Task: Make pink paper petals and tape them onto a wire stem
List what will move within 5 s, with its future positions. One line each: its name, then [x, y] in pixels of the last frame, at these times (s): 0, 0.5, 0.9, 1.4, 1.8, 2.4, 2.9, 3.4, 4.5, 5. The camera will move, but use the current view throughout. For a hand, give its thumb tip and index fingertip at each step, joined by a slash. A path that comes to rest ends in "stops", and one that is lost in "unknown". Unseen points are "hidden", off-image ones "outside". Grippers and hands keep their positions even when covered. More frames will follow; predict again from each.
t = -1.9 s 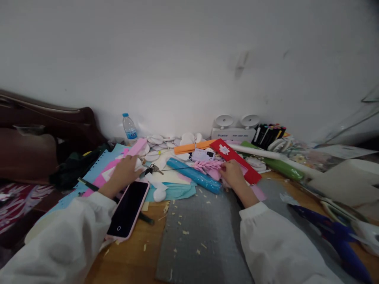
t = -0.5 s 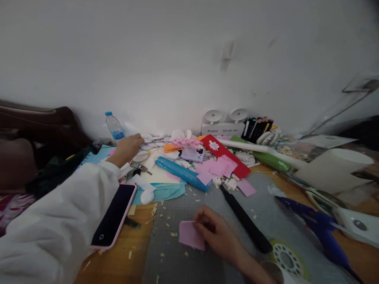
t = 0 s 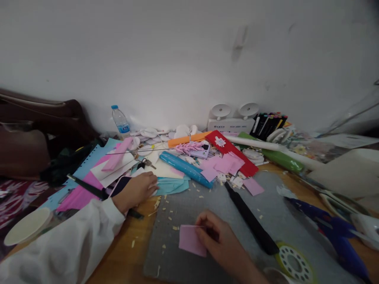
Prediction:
pink paper square: [192, 240] [198, 223] stops
white tissue strip: [164, 195] [195, 223] [205, 224] [199, 220] [198, 218] [195, 213] [196, 215] [197, 215] [200, 210] [200, 212]
left hand: [159, 184]/[157, 185] [192, 203]/[190, 211] [202, 217]/[202, 209] [200, 211]/[202, 215] [197, 208]/[197, 210] [192, 201]/[196, 205] [196, 207]/[196, 207] [194, 209]/[198, 207] [200, 212]/[197, 214] [199, 213]/[196, 213]
right hand: [198, 228]/[197, 232] [207, 206]/[201, 204] [202, 208]/[207, 212] [208, 218]/[204, 216] [205, 221]/[201, 221] [206, 218]/[197, 217] [199, 216]/[202, 215] [205, 213]/[203, 214] [202, 215]/[203, 213] [202, 214]/[205, 214]

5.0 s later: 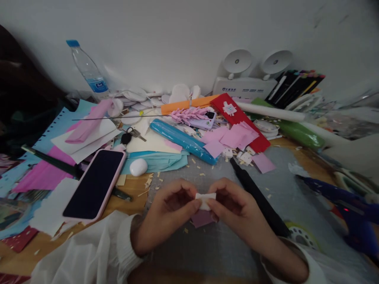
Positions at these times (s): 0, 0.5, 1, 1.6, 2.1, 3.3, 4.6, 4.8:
white tissue strip: [205, 200] [207, 202] [204, 201] [205, 199] [204, 209] stops
left hand: [204, 201]/[199, 201] [199, 202]/[203, 205] [206, 208]/[204, 201] [202, 204]/[203, 196] [200, 204]/[203, 211] [203, 210]/[205, 222] [203, 206]/[207, 217] [203, 206]/[207, 216]
right hand: [206, 200]/[209, 200] [219, 203]/[214, 204] [211, 199]/[214, 198] [209, 200]/[210, 200] [209, 210]/[210, 215] [207, 207]/[208, 205] [214, 211]/[204, 209] [214, 210]/[203, 207]

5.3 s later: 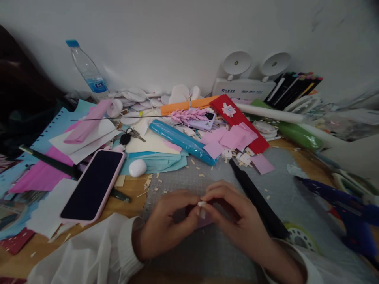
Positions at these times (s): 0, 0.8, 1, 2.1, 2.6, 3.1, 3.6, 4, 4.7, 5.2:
pink paper square: [204, 221] [204, 221] [204, 221] [204, 221] [204, 221] [211, 214] [206, 206] [199, 214] [209, 222] [209, 219]
white tissue strip: [202, 208] [202, 207] [200, 202] [206, 200] [218, 193] [249, 184] [219, 202] [207, 202] stops
left hand: [201, 208]/[206, 218] [202, 205]/[201, 220] [202, 202]/[202, 216] [200, 201]/[201, 204] [212, 193]/[201, 193] [208, 197]/[206, 202] [204, 189]/[204, 190] [204, 200]/[210, 202] [209, 206]/[212, 200] [209, 205]/[213, 200]
right hand: [206, 206]/[203, 204] [210, 209]/[205, 214] [209, 206]/[203, 205] [210, 205]/[214, 208] [222, 198]/[217, 195] [246, 184]/[242, 190] [221, 200]/[218, 204] [207, 201]/[217, 205] [209, 202]/[217, 199] [207, 200]/[213, 201]

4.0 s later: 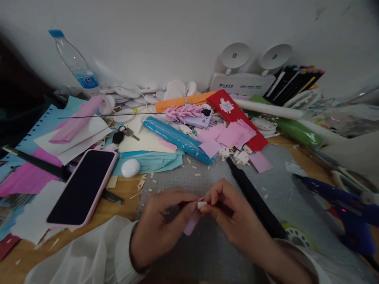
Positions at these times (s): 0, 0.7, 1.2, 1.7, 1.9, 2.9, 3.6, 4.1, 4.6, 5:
pink paper square: [193, 219] [203, 230] [203, 226] [201, 232] [198, 231] [198, 236] [198, 225] [197, 224] [194, 225] [197, 224]
left hand: [198, 204]/[204, 205] [203, 210]/[207, 204] [204, 209]/[208, 204] [201, 213]/[206, 206] [200, 209]/[203, 207] [195, 213]/[200, 214] [194, 208]/[203, 208] [201, 212]/[200, 204] stops
right hand: [202, 204]/[212, 208] [203, 207]/[212, 202] [202, 204]/[208, 205] [203, 209]/[210, 210] [202, 208]/[207, 206] [197, 210]/[203, 209] [198, 204]/[201, 203] [200, 206]/[203, 207] [204, 211]/[202, 209] [204, 211]/[202, 209]

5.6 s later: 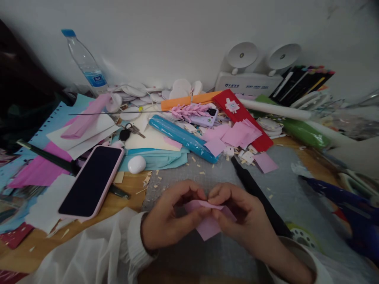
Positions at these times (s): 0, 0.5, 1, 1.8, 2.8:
pink paper square: [207, 217] [207, 219] [205, 223] [205, 225] [204, 214]
left hand: [209, 211]/[207, 206] [211, 215]/[207, 224] [206, 217]/[209, 221] [212, 212]/[205, 224] [207, 207]/[203, 214]
right hand: [211, 211]/[215, 210] [214, 214]/[217, 217] [210, 216]/[212, 215] [213, 218]/[213, 219] [208, 209]/[207, 208]

